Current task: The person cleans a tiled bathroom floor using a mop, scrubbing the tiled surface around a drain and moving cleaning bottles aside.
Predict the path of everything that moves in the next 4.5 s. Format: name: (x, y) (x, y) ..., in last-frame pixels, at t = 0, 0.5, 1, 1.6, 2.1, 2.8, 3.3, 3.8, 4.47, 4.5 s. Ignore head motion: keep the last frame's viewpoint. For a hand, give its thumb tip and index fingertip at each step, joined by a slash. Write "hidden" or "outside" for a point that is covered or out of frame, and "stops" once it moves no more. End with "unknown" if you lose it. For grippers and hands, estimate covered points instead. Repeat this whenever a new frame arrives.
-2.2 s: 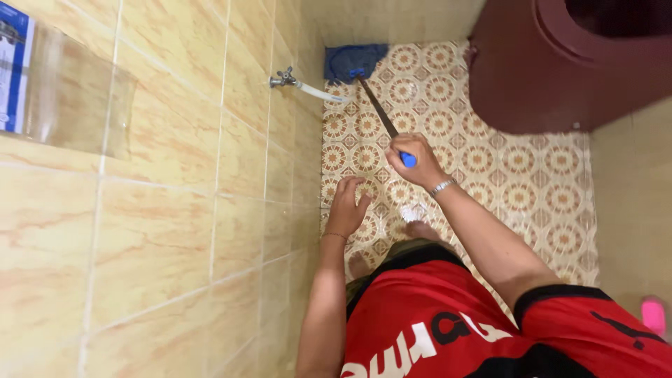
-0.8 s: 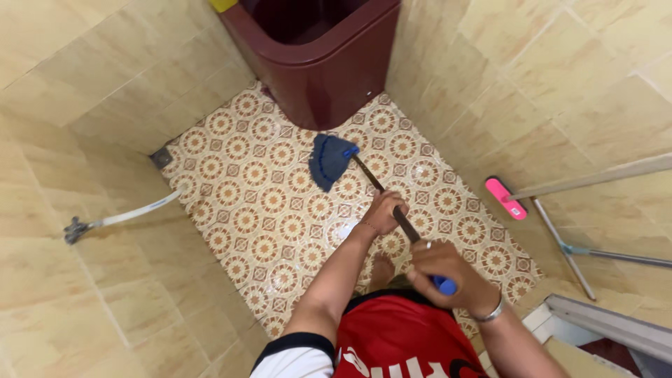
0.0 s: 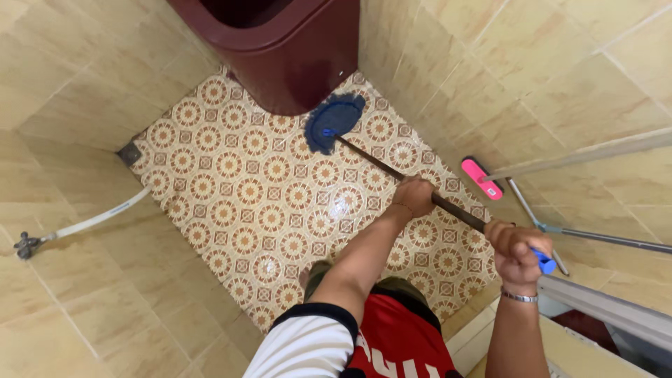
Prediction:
blue mop with dark handle: (378, 164) (289, 182) (211, 179) (111, 208) (152, 211) (238, 227) (203, 227) (121, 234) (146, 228) (147, 229)
left hand: (435, 198)/(431, 202) (357, 195)/(356, 196) (284, 176)/(285, 176) (203, 220)/(180, 215) (232, 212)/(205, 204) (305, 222)/(306, 233) (268, 220)/(265, 229) (230, 249)/(213, 243) (236, 246)/(225, 239) (238, 244)/(227, 237)
right hand: (521, 248)/(517, 260) (408, 221)/(420, 230) (288, 167)/(308, 181) (161, 195)/(178, 201) (219, 227)/(230, 224) (306, 285)/(326, 278) (260, 279)/(277, 273) (185, 246)/(197, 245) (223, 256)/(231, 248) (226, 257)/(233, 248)

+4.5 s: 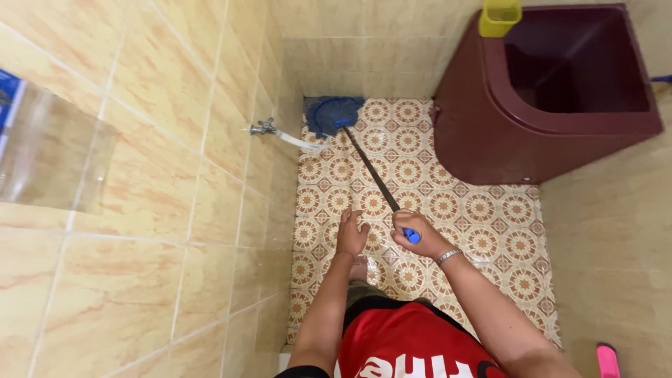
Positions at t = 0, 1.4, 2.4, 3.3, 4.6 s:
blue mop with dark handle: (366, 162) (419, 189) (392, 130) (441, 247) (450, 113)
left hand: (366, 225)/(361, 212) (424, 229)/(424, 230) (372, 191)/(359, 172) (425, 294)/(417, 290) (427, 169)/(428, 169)
right hand: (392, 233)/(407, 234) (449, 270)/(456, 288) (393, 195)/(403, 203) (442, 358)/(434, 367) (455, 163)/(450, 178)

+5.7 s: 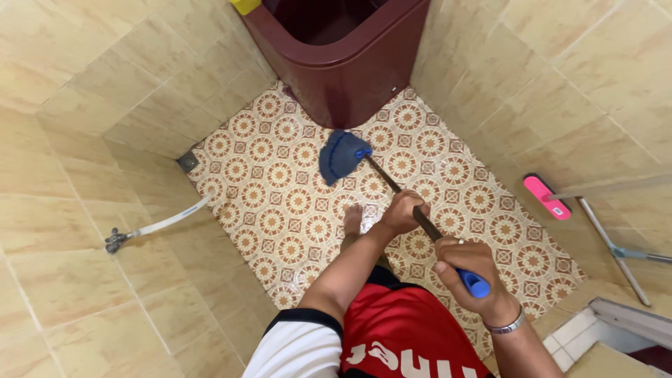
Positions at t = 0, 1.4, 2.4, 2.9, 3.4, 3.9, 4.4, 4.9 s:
blue mop with dark handle: (386, 178) (473, 66) (378, 184) (309, 274) (322, 314) (395, 315) (428, 350) (364, 346)
left hand: (426, 213)/(417, 214) (559, 60)/(551, 68) (438, 153)/(432, 156) (362, 243)/(353, 238) (391, 300)/(381, 296) (444, 297)/(428, 288) (448, 313)/(442, 308) (403, 344)/(396, 336)
right hand: (437, 261)/(448, 275) outside (525, 111)/(528, 122) (402, 259)/(414, 257) (404, 322)/(415, 316) (493, 340)/(504, 333) (515, 375)/(530, 369) (419, 365)/(431, 363)

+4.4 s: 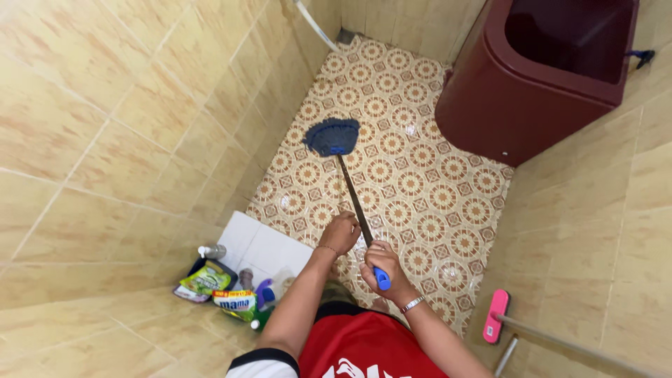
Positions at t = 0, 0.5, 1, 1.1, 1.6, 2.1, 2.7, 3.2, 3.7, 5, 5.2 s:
blue mop with dark handle: (351, 189) (323, 148) (309, 124) (310, 115) (333, 50) (347, 12) (357, 28) (352, 85) (328, 129) (363, 25) (365, 21)
left hand: (359, 227)/(359, 224) (320, 199)/(322, 193) (304, 186)/(305, 181) (305, 181)/(306, 176) (316, 135)/(317, 130) (322, 116)/(322, 113) (324, 125)/(325, 123) (325, 173)/(326, 166) (318, 180)/(319, 174) (327, 131)/(327, 129) (328, 137)/(328, 134)
right hand: (363, 263)/(375, 269) (325, 199)/(333, 206) (309, 168)/(317, 174) (308, 158)/(315, 163) (332, 101)/(339, 105) (343, 63)/(349, 66) (350, 93)/(358, 93) (340, 152)/(354, 156) (310, 190)/(329, 191) (345, 66)/(352, 76) (347, 65)/(355, 73)

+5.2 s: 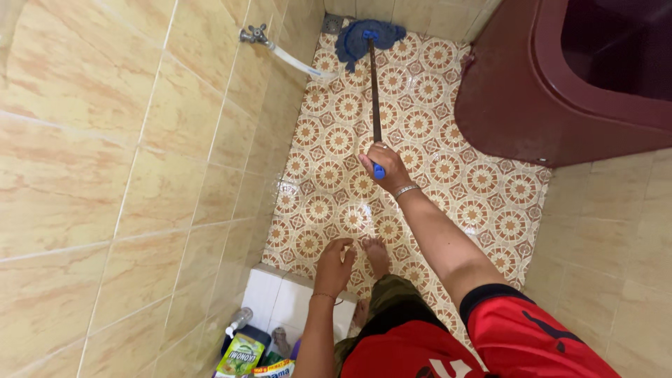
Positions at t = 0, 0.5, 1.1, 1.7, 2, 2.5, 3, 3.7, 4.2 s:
blue mop with dark handle: (375, 97) (394, 145) (391, 258) (406, 233) (414, 186) (430, 104) (452, 132) (444, 266) (450, 272)
left hand: (352, 250)/(350, 241) (350, 275)/(350, 265) (357, 307)/(358, 295) (370, 282)/(372, 269) (374, 266)/(374, 254) (386, 229)/(387, 219) (399, 231)/(401, 222) (395, 305)/(398, 298) (396, 313)/(399, 301)
right hand: (361, 156)/(372, 164) (375, 202)/(386, 213) (364, 311)/(378, 327) (386, 284)/(401, 294) (398, 231)/(410, 242) (412, 150)/(424, 162) (433, 181)/(441, 193) (414, 326)/(422, 339) (419, 328)/(429, 342)

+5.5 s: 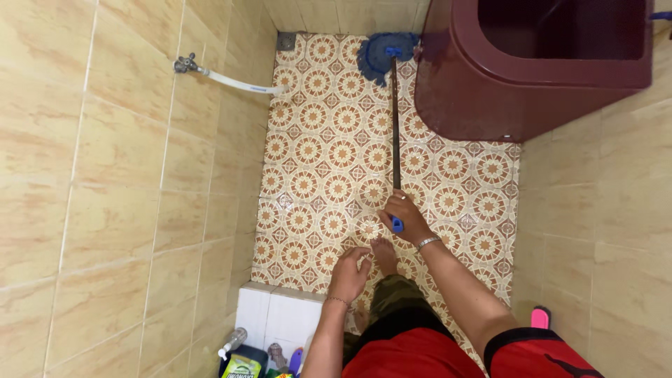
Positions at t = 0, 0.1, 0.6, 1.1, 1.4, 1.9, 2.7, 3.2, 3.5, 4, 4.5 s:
blue mop with dark handle: (395, 126) (394, 133) (396, 226) (400, 326) (413, 305) (479, 294) (636, 307) (632, 312) (596, 303) (478, 257) (350, 225)
left hand: (367, 259)/(367, 252) (366, 266)/(367, 257) (360, 325)/(360, 312) (402, 339)/(401, 322) (429, 335)/(429, 302) (512, 319)/(498, 316) (625, 349)/(609, 343) (639, 373)/(622, 366) (631, 373)/(617, 367) (547, 329)/(540, 323) (421, 260)/(415, 255)
right hand: (379, 212)/(387, 218) (378, 216)/(388, 223) (382, 302)/(398, 312) outside outside outside outside outside outside outside (487, 303)/(483, 320)

